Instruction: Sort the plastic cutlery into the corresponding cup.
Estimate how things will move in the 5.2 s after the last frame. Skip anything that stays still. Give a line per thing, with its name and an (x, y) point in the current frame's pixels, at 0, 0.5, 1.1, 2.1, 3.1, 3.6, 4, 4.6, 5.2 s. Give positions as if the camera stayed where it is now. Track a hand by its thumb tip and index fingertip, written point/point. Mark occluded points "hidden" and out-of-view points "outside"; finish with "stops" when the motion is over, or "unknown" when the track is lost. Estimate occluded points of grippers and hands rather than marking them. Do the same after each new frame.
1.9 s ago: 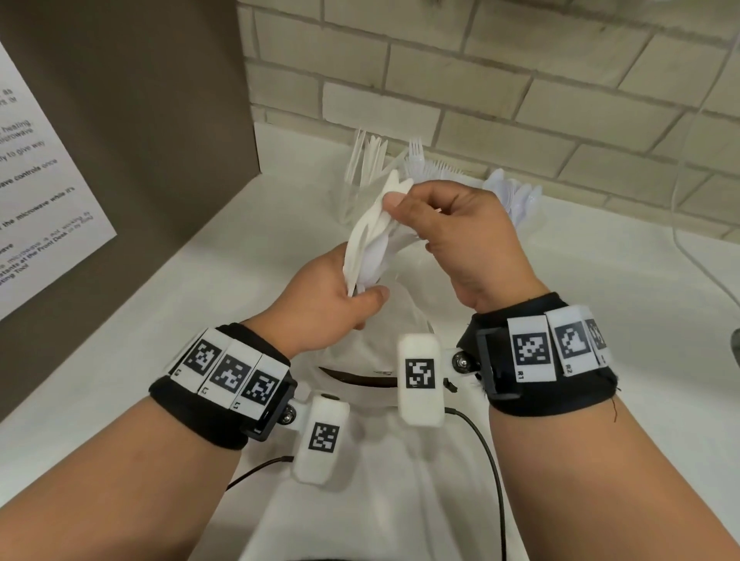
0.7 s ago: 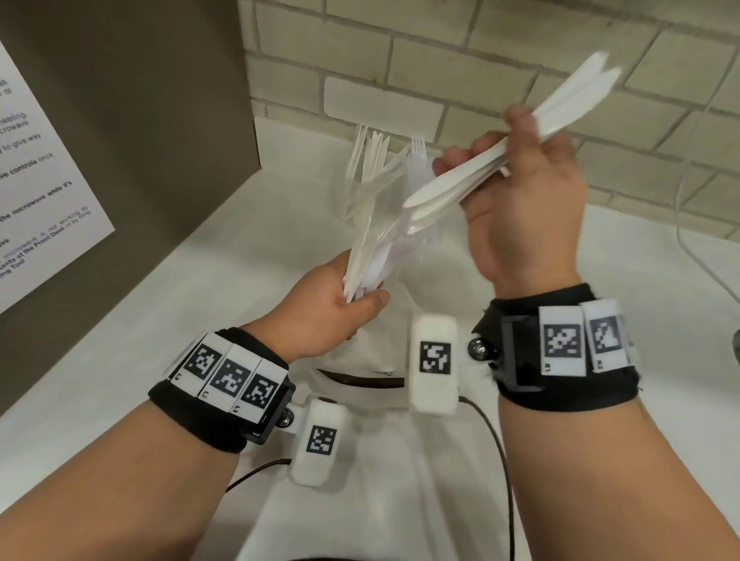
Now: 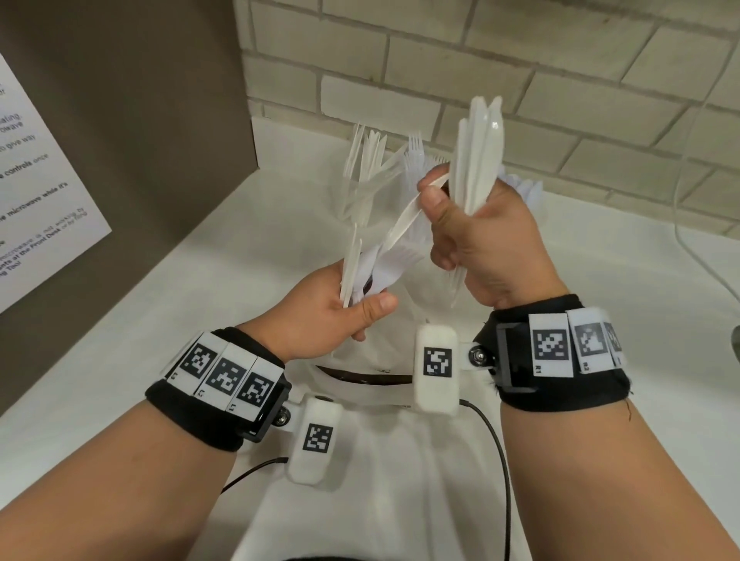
bunch of white plastic knives: (474, 179) (539, 146) (433, 191) (399, 209) (490, 66) (401, 90) (367, 178) stops
bunch of white plastic forks: (384, 266) (381, 262) (354, 239) (354, 233) (329, 226) (302, 233) (298, 233) (301, 237) (375, 241)
bunch of white plastic spoons: (376, 278) (372, 274) hidden hidden (330, 225) (304, 220) (300, 220) (311, 216) (359, 259)
left hand: (398, 290)/(379, 298) (394, 285)/(380, 285) (386, 270)/(354, 248) (381, 270)/(360, 241) (343, 243)/(333, 241) (317, 231)/(315, 237) (315, 228)/(311, 236) (316, 223)/(327, 226) (374, 269)/(375, 244)
right hand: (422, 197)/(424, 195) (524, 118)/(504, 140) (373, 234)/(391, 211) (356, 242)/(367, 242) (451, 62)/(447, 67) (374, 83)/(381, 70) (349, 111)/(382, 88) (364, 102)/(358, 92) (376, 221)/(382, 222)

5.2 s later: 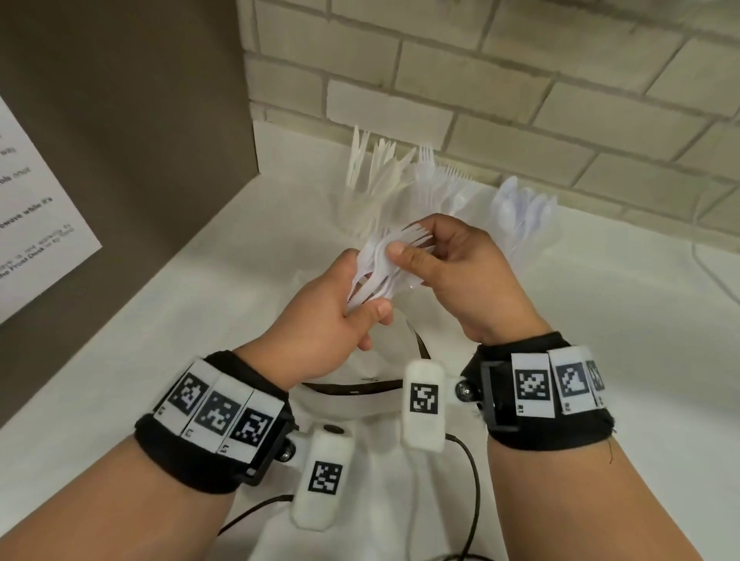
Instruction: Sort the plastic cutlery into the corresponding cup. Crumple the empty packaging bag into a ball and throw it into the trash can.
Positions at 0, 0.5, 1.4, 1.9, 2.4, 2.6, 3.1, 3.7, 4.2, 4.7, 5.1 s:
bunch of white plastic forks: (387, 264) (475, 198) (406, 255) (522, 132) (439, 203) stops
bunch of white plastic spoons: (370, 283) (386, 284) (377, 267) (375, 257) (367, 251) (375, 252) (418, 250) (612, 188) (525, 231) stops
translucent zip packaging bag: (370, 359) (370, 359) (370, 359) (370, 359) (370, 359) (370, 359) (370, 359) (370, 359) (400, 319) (412, 270) (404, 299)
left hand: (387, 295)/(388, 267) (382, 295)/(382, 266) (368, 293)/(376, 268) (361, 275)/(379, 281) (352, 275)/(373, 279) (358, 277)/(378, 281) (397, 272)/(414, 287) (366, 419)/(398, 305) (402, 307)/(377, 320) (400, 254)/(389, 283) (393, 315)/(391, 277)
right hand: (391, 244)/(397, 245) (464, 181)/(482, 177) (419, 243)/(413, 227) (519, 103)/(546, 86) (462, 153)/(477, 133) (459, 170)/(449, 159) (419, 222)/(417, 194) (663, 149)/(640, 139) (538, 205)/(549, 183) (417, 296)/(425, 268) (444, 304)/(433, 287)

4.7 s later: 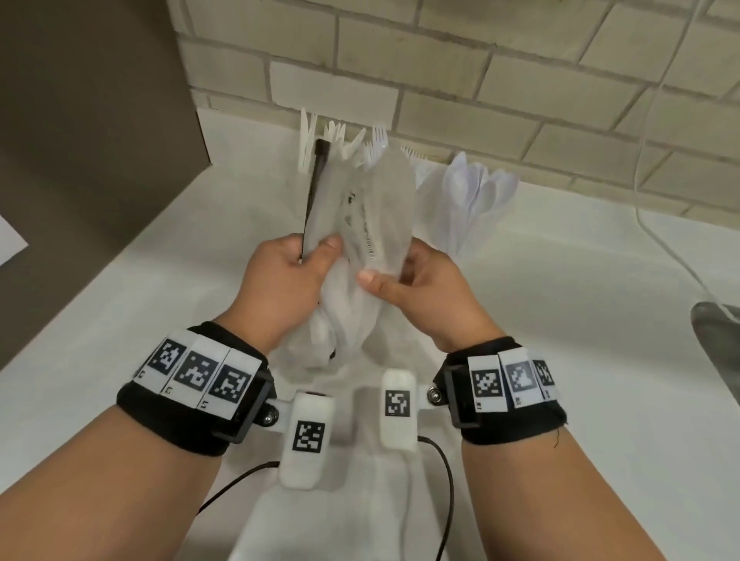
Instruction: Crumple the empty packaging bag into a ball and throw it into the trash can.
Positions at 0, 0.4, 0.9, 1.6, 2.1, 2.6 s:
translucent zip packaging bag: (358, 249) (351, 279) (333, 318) (372, 324) (337, 289) (350, 324)
left hand: (339, 232)/(334, 263) (334, 293)/(336, 257) (323, 312)/(329, 265) (330, 329)/(359, 333) (331, 276)/(343, 265) (329, 321)/(328, 269)
right hand: (360, 273)/(370, 245) (391, 280)/(373, 263) (364, 323)/(370, 277) (414, 271)/(424, 266) (349, 319)/(347, 291) (368, 348)/(362, 307)

